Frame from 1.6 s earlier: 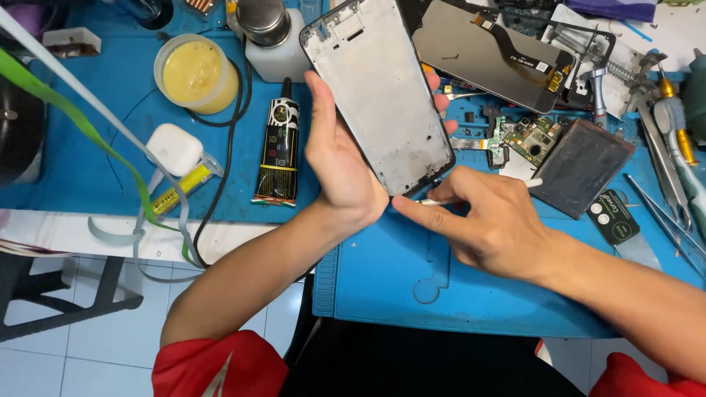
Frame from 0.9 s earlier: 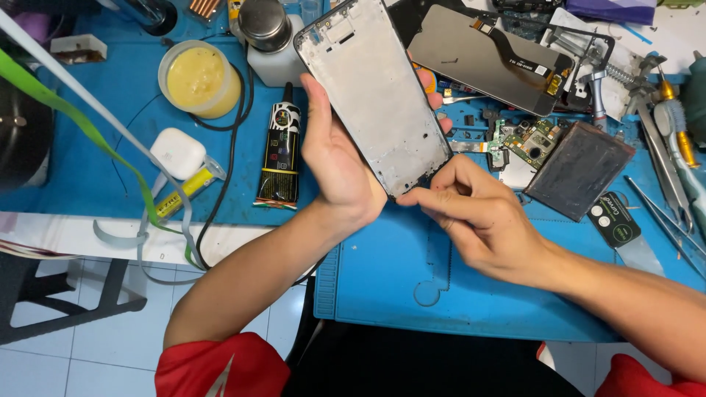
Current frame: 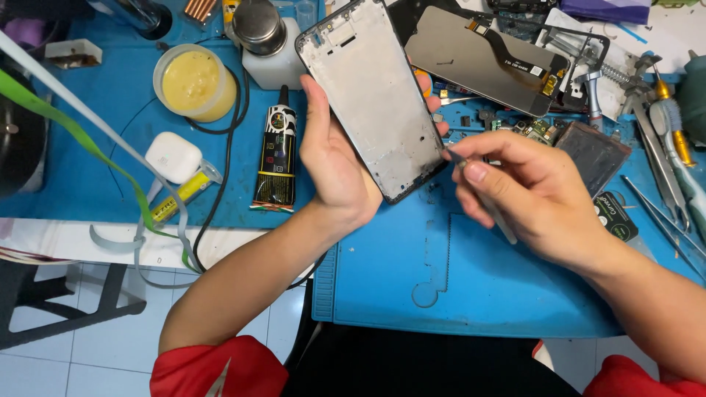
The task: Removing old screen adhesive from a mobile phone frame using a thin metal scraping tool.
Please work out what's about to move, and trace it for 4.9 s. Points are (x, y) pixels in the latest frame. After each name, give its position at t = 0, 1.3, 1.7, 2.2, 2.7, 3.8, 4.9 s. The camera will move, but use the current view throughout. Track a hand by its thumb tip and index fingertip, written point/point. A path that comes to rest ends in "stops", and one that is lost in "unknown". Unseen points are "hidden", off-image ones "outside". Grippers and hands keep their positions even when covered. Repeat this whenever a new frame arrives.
phone frame with silver plate and black rim: (373, 99) (386, 97) (394, 105) (403, 109) (403, 109) (366, 98) (365, 95)
thin metal scraping tool with pale handle: (487, 201) (698, 40) (598, 117) (475, 211) (474, 211) hidden hidden
left hand: (305, 80)/(404, 63) (320, 75)/(421, 63) (324, 73)/(434, 71) (338, 77)/(446, 80) (341, 77)/(446, 80) (298, 86)/(397, 67) (296, 87)/(388, 61)
right hand: (471, 172)/(451, 155) (653, 23)/(653, 51) (504, 165)/(484, 133) (442, 227)/(410, 213) (440, 224)/(408, 211) (431, 219)/(400, 198) (424, 215)/(400, 192)

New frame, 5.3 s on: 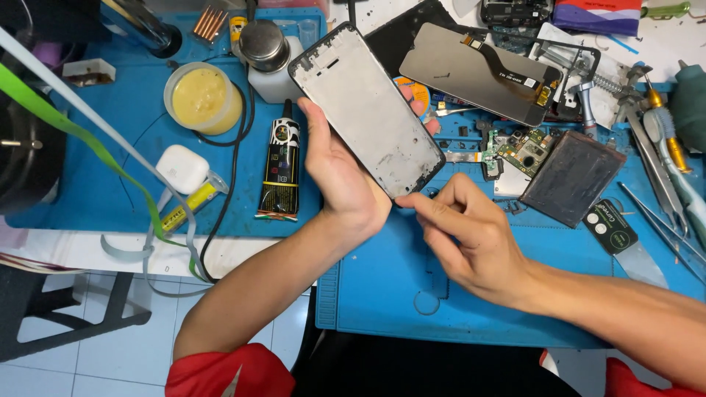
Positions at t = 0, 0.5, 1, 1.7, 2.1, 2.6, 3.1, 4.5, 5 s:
phone frame with silver plate and black rim: (367, 112) (371, 111) (371, 108) (376, 112) (385, 110) (391, 114) (411, 121) (375, 102) (381, 106)
thin metal scraping tool with pale handle: hidden hidden (441, 202) (450, 212) (447, 209) (466, 200) (604, 125) hidden (558, 146)
left hand: (301, 101)/(387, 80) (304, 96)/(394, 73) (303, 95)/(394, 69) (320, 110)/(403, 86) (324, 108)/(416, 84) (328, 105)/(419, 80) (344, 93)/(442, 78) (417, 130)/(400, 178) (421, 135)/(401, 175)
right hand: (426, 219)/(405, 194) (426, 212)/(404, 194) (431, 205)/(408, 196) (416, 212)/(416, 208) (425, 207)/(425, 217) (439, 195)/(455, 219) (572, 86)/outside (505, 138)/(485, 130) (498, 143)/(478, 135)

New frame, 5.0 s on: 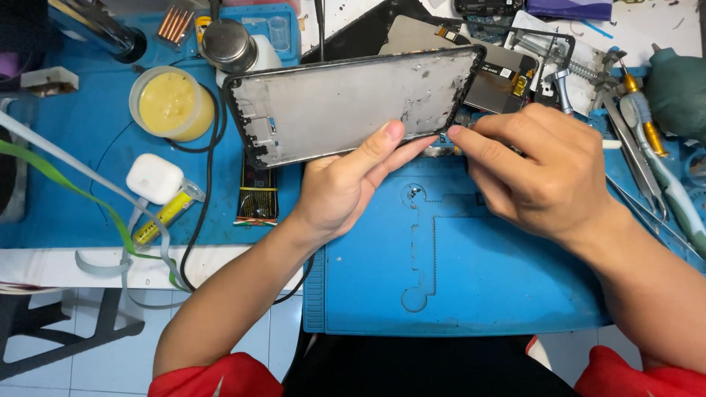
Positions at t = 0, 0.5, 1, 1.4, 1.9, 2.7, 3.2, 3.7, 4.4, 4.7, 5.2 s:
phone frame with silver plate and black rim: (353, 106) (360, 101) (366, 90) (360, 85) (351, 82) (349, 82) (350, 82) (348, 86) (349, 99) (352, 104) (352, 105)
thin metal scraping tool with pale handle: (535, 139) (529, 142) (515, 152) (507, 153) (495, 153) hidden hidden hidden (488, 173) (489, 173) (523, 153)
left hand: (396, 133)/(377, 176) (397, 131)/(419, 132) (397, 133)/(414, 141) (393, 126)/(414, 130) (387, 116)/(403, 136) (385, 112)/(415, 118) (387, 114)/(409, 127) (390, 117)/(416, 118) (393, 131)/(416, 132) (397, 129)/(414, 111) (391, 127)/(403, 142)
right hand: (475, 138)/(455, 131) (465, 149)/(445, 140) (487, 163)/(435, 157) (479, 156)/(433, 154) (468, 150)/(430, 142) (454, 149)/(438, 135) (471, 148)/(432, 136) (459, 149)/(438, 132) (475, 149)/(449, 128) (480, 147)/(452, 128) (533, 128)/(504, 103)

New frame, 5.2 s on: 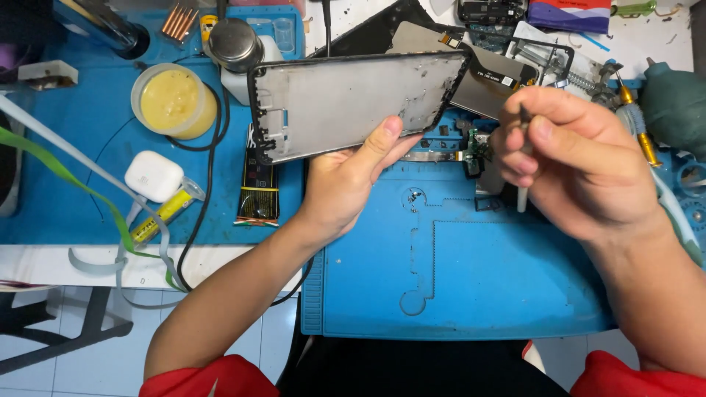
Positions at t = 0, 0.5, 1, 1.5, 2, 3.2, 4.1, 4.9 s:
phone frame with silver plate and black rim: (355, 106) (353, 101) (368, 96) (369, 97) (380, 100) (394, 156) (418, 229) (417, 233)
thin metal scraping tool with pale handle: (524, 158) (506, 142) hidden hidden hidden (540, 134) hidden (506, 165)
left hand: (394, 128)/(405, 144) (394, 128)/(414, 123) (399, 137)/(407, 164) (402, 137)/(398, 172) (412, 142)/(437, 121) (442, 188)/(453, 143) (391, 125)/(484, 213) (400, 136)/(479, 215)
right hand: (534, 133)/(506, 108) (501, 129)/(488, 126) (617, 41)/(613, 60) (603, 64)/(629, 121) (498, 123)/(505, 104) (495, 131)/(506, 123) (518, 147)/(499, 101) (477, 176)/(457, 153)

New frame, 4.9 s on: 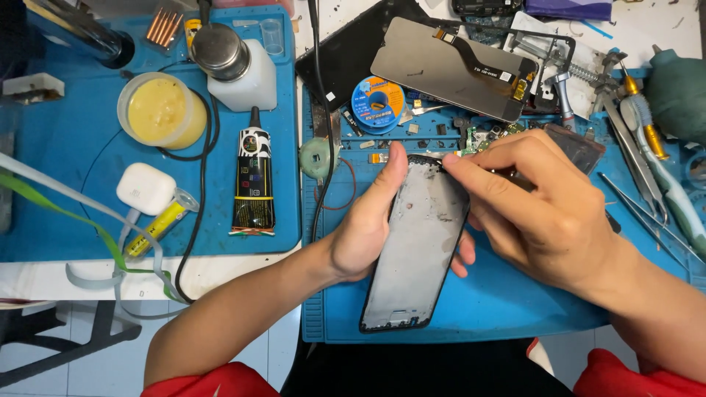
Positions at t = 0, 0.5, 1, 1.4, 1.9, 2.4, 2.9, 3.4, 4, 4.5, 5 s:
phone frame with silver plate and black rim: (416, 244) (414, 242) (402, 244) (404, 244) (414, 261) (416, 245) (419, 249) (414, 252) (425, 264) (418, 255) (415, 266)
thin metal scraping tool with pale handle: (505, 172) (504, 175) (494, 185) (492, 186) (501, 179) (500, 176) (499, 173) (495, 181) (504, 180) (511, 178) (503, 188)
left hand: (395, 144)/(480, 223) (394, 144)/(468, 222) (391, 140)/(458, 232) (390, 140)/(453, 232) (408, 153)/(474, 259) (386, 139)/(473, 239) (398, 158)/(476, 236) (460, 257)/(461, 254) (461, 269)/(477, 253) (453, 258)/(471, 242) (451, 270)/(471, 276)
right hand: (475, 183)/(454, 161) (472, 184)/(449, 161) (466, 183)/(440, 157) (457, 186)/(435, 156) (466, 184)/(442, 164) (482, 172)/(462, 158) (469, 183)/(448, 158) (452, 181)/(435, 159) (487, 158)/(467, 143) (474, 185)/(449, 161) (457, 188)/(434, 166)

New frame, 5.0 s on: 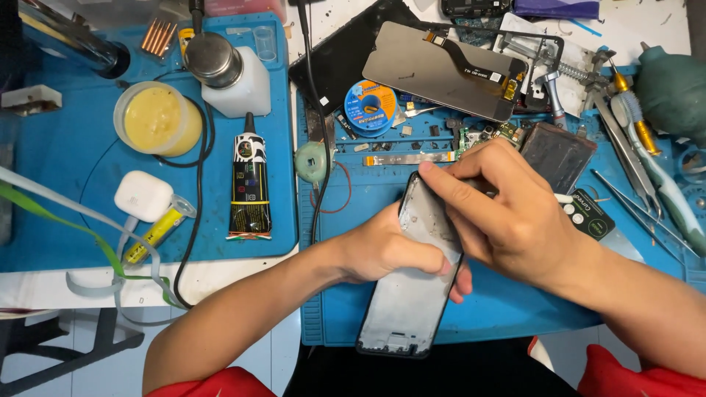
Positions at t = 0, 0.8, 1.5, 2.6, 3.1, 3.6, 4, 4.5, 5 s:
phone frame with silver plate and black rim: (410, 267) (377, 278) (375, 287) (380, 277) (381, 273) (379, 270) (382, 275) (385, 195) (373, 171)
thin metal scraping tool with pale handle: (494, 187) (517, 181) (508, 186) hidden hidden hidden hidden (535, 190) hidden
left hand: (446, 270)/(466, 275) (422, 277)/(455, 289) (390, 172)/(433, 308) (393, 146)/(475, 278) (392, 146)/(449, 283) (387, 144)/(485, 258) (394, 144)/(469, 279) (437, 261)/(418, 89) (426, 235)/(440, 155)
right hand: (450, 188)/(426, 167) (454, 212)/(430, 191) (447, 226)/(422, 211) (535, 105)/(534, 117) (594, 54)/(625, 74) (564, 77)/(598, 42) (439, 211)/(424, 194) (498, 161)/(490, 154) (522, 144)/(504, 86)

